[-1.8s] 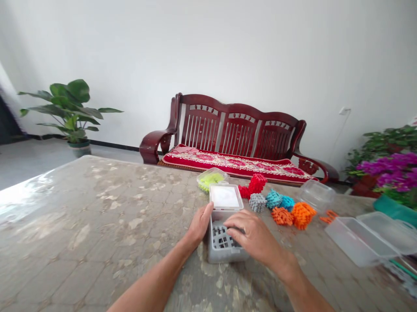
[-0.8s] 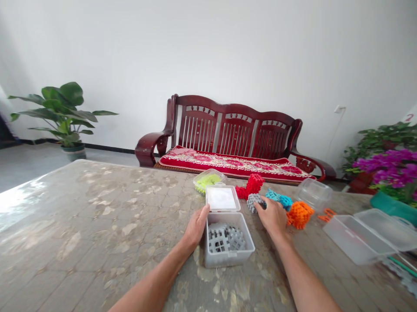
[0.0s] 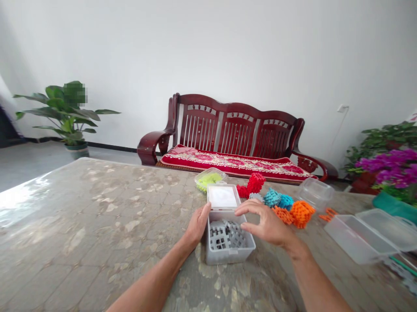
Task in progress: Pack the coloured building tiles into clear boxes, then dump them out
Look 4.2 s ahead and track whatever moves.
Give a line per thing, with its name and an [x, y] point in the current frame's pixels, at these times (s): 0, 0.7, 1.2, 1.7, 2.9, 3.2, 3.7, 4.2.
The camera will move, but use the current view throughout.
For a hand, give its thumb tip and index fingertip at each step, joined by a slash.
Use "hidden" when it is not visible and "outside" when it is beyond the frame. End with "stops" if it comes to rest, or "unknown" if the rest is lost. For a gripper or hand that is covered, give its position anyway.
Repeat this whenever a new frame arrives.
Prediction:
grey building tile: hidden [255, 197] [254, 198] [233, 203] hidden hidden hidden hidden
grey building tile: hidden hidden hidden hidden [254, 199] [254, 199] [229, 224] [219, 243]
right hand: [241, 224]/[235, 216] [255, 202]/[260, 193] [257, 202]/[260, 197] [240, 212]/[237, 198] [254, 203]/[260, 197] [257, 202]/[259, 197] [237, 232]/[230, 216] [235, 229]/[226, 222]

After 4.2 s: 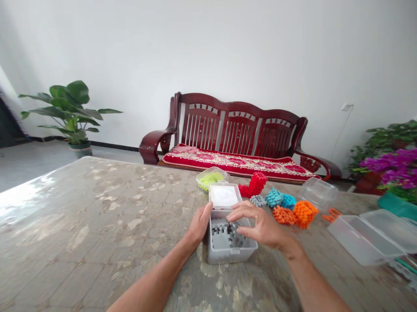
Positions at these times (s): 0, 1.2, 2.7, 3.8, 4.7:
grey window tile: hidden hidden [257, 200] [256, 201] [230, 227]
right hand: [237, 228]/[228, 222] [258, 201]/[260, 194] [259, 203]/[263, 195] [257, 204]/[259, 197] [241, 233]/[227, 211]

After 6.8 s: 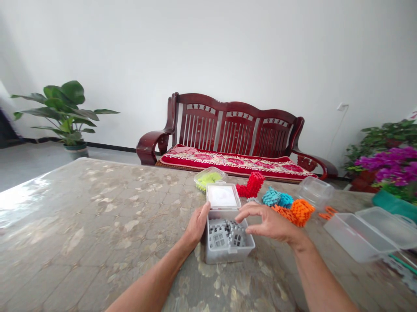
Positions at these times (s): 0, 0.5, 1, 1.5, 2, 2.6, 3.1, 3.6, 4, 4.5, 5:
grey building tile: hidden hidden [253, 202] [248, 195] [231, 225] hidden hidden hidden hidden hidden hidden
grey building tile: hidden hidden hidden hidden hidden [251, 202] [251, 203] [244, 192] [230, 225] hidden hidden
right hand: [246, 232]/[236, 223] [251, 207]/[243, 206] [253, 206]/[255, 201] [251, 202]/[249, 194] [240, 223]/[233, 214] [254, 201]/[250, 196] [254, 208]/[254, 202] [249, 201]/[246, 194] [230, 226]/[223, 218] [239, 203]/[235, 203] [250, 208]/[252, 204]

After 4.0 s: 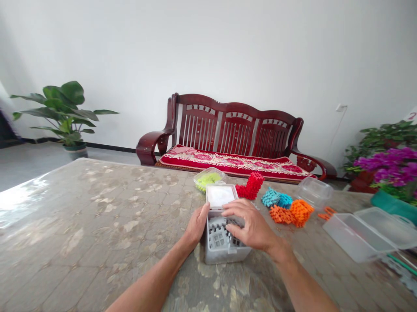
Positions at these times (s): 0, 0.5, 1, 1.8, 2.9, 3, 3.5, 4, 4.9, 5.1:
grey building tile: [250, 208] [250, 208] [251, 208] [223, 232] [219, 238] [218, 238] [220, 237] [218, 238] stops
left hand: [211, 203]/[219, 214] [210, 202]/[221, 208] [210, 202]/[221, 207] [211, 202]/[221, 210] [211, 202]/[222, 209] [211, 202]/[221, 210] [211, 203]/[221, 210] [211, 202]/[221, 208] [211, 202]/[221, 210] [211, 202]/[218, 205]
right hand: [230, 226]/[223, 218] [239, 204]/[235, 204] [250, 209]/[252, 205] [227, 236]/[219, 224] [221, 234]/[220, 237] [221, 233]/[220, 235] [227, 232]/[224, 213] [234, 231]/[224, 215] [227, 231]/[232, 230] [242, 201]/[240, 200]

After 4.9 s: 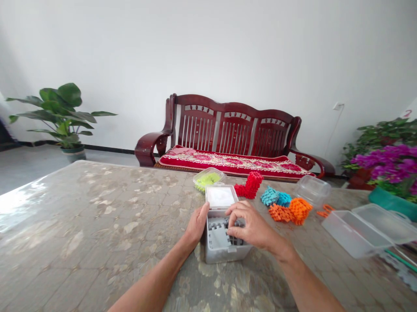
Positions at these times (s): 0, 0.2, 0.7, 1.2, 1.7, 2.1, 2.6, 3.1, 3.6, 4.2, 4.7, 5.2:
clear box with picture label on lid: [227, 237] [228, 236] [229, 240] [225, 243] [221, 244] [221, 247] [225, 247] [224, 240] [230, 244] [228, 237] [228, 232] [228, 226]
left hand: [211, 202]/[220, 210] [211, 202]/[217, 204] [210, 201]/[220, 213] [218, 209]/[218, 217] [219, 211]/[219, 210] [221, 210]/[222, 203] [222, 231]/[221, 213] [218, 230]/[228, 212] [226, 246]/[234, 234] [225, 242]/[234, 231] [220, 244]/[222, 213] [225, 245]/[213, 198]
right hand: [227, 230]/[231, 229] [241, 200]/[239, 199] [264, 192]/[247, 186] [223, 222]/[218, 208] [223, 225]/[220, 213] [225, 223]/[222, 212] [226, 224]/[220, 207] [230, 220]/[223, 209] [230, 258]/[229, 214] [229, 245]/[226, 214] [232, 249]/[232, 212] [232, 241]/[246, 207]

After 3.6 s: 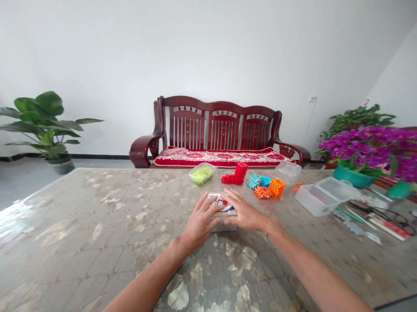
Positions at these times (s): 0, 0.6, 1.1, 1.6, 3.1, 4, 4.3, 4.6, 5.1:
clear box with picture label on lid: [222, 213] [220, 210] [221, 207] [220, 204] [192, 189] [182, 187] [179, 185] [177, 182] [179, 178]
left hand: [219, 217]/[225, 208] [219, 216]/[225, 206] [216, 218]/[215, 195] [219, 216]/[207, 185] [192, 197]/[175, 178] [183, 195]/[166, 176] [179, 194]/[163, 175] [177, 188]/[162, 171] [183, 198]/[169, 193]
right hand: [223, 225]/[221, 196] [222, 218]/[218, 196] [225, 220]/[223, 194] [224, 215]/[234, 190] [227, 216]/[220, 213] [228, 217]/[220, 213] [228, 217]/[220, 213] [228, 217]/[220, 213] [239, 212]/[229, 208]

